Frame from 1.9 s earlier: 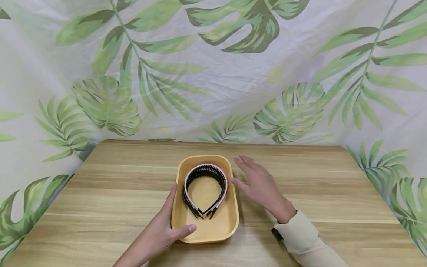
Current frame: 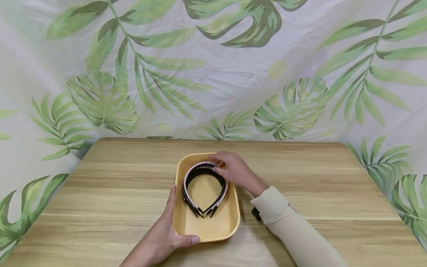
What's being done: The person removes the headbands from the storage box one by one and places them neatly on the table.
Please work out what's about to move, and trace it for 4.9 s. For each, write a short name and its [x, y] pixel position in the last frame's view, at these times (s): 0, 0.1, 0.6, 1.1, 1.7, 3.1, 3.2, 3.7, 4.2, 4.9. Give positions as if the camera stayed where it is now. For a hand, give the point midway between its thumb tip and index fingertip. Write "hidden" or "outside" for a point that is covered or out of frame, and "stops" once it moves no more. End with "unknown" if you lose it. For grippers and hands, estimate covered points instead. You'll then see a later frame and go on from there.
pink toothed headband: [206, 185] [206, 185] [206, 185] [206, 186] [206, 185] [213, 174] [214, 173] [220, 167] [231, 161] [246, 157]
right hand: [202, 162] [202, 162] [202, 162] [201, 161] [201, 161] [208, 152] [209, 151] [214, 146] [227, 140] [242, 137]

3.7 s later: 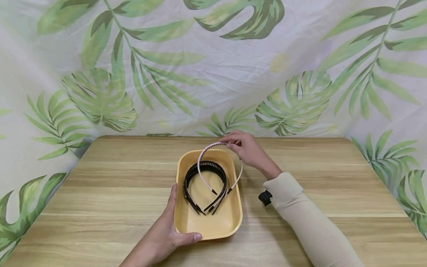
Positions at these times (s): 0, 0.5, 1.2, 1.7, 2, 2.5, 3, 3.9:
pink toothed headband: [220, 165] [232, 159] [247, 154] [252, 151] [253, 152] [253, 156] stops
right hand: [215, 143] [227, 138] [243, 134] [248, 133] [249, 135] [249, 139] [246, 140] [244, 141]

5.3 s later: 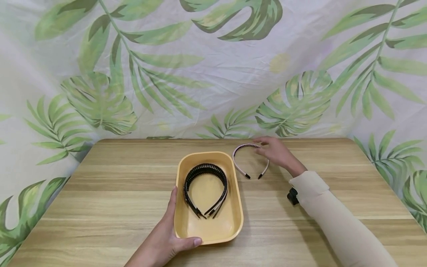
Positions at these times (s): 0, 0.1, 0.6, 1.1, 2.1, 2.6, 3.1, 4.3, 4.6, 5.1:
right hand: [245, 145] [245, 144] [240, 146] [231, 151] [207, 159] [203, 160] [201, 161] stops

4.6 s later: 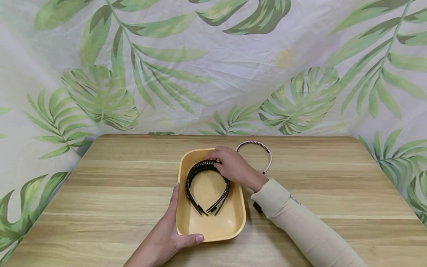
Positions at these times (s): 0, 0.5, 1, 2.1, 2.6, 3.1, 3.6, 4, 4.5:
black toothed headband: [208, 185] [208, 183] [211, 179] [231, 164] [242, 161] [253, 157] [265, 155] [273, 155] [281, 154]
right hand: [202, 161] [202, 160] [207, 155] [225, 141] [234, 140] [246, 137] [256, 135] [263, 135] [270, 136]

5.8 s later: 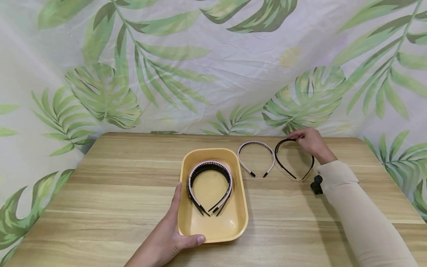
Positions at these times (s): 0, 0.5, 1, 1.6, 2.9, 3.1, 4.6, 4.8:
right hand: [285, 139] [285, 140] [286, 142] [284, 143] [284, 142] [284, 143] [279, 143] [275, 143]

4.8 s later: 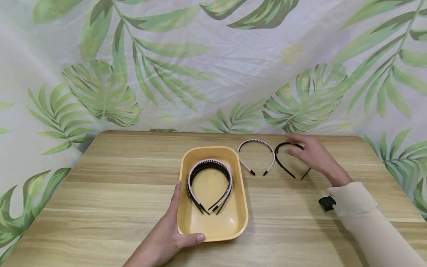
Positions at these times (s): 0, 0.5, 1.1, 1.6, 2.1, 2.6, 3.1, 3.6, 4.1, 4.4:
right hand: [275, 142] [261, 144] [247, 148] [236, 150] [224, 154] [212, 158] [207, 158] [204, 158] stops

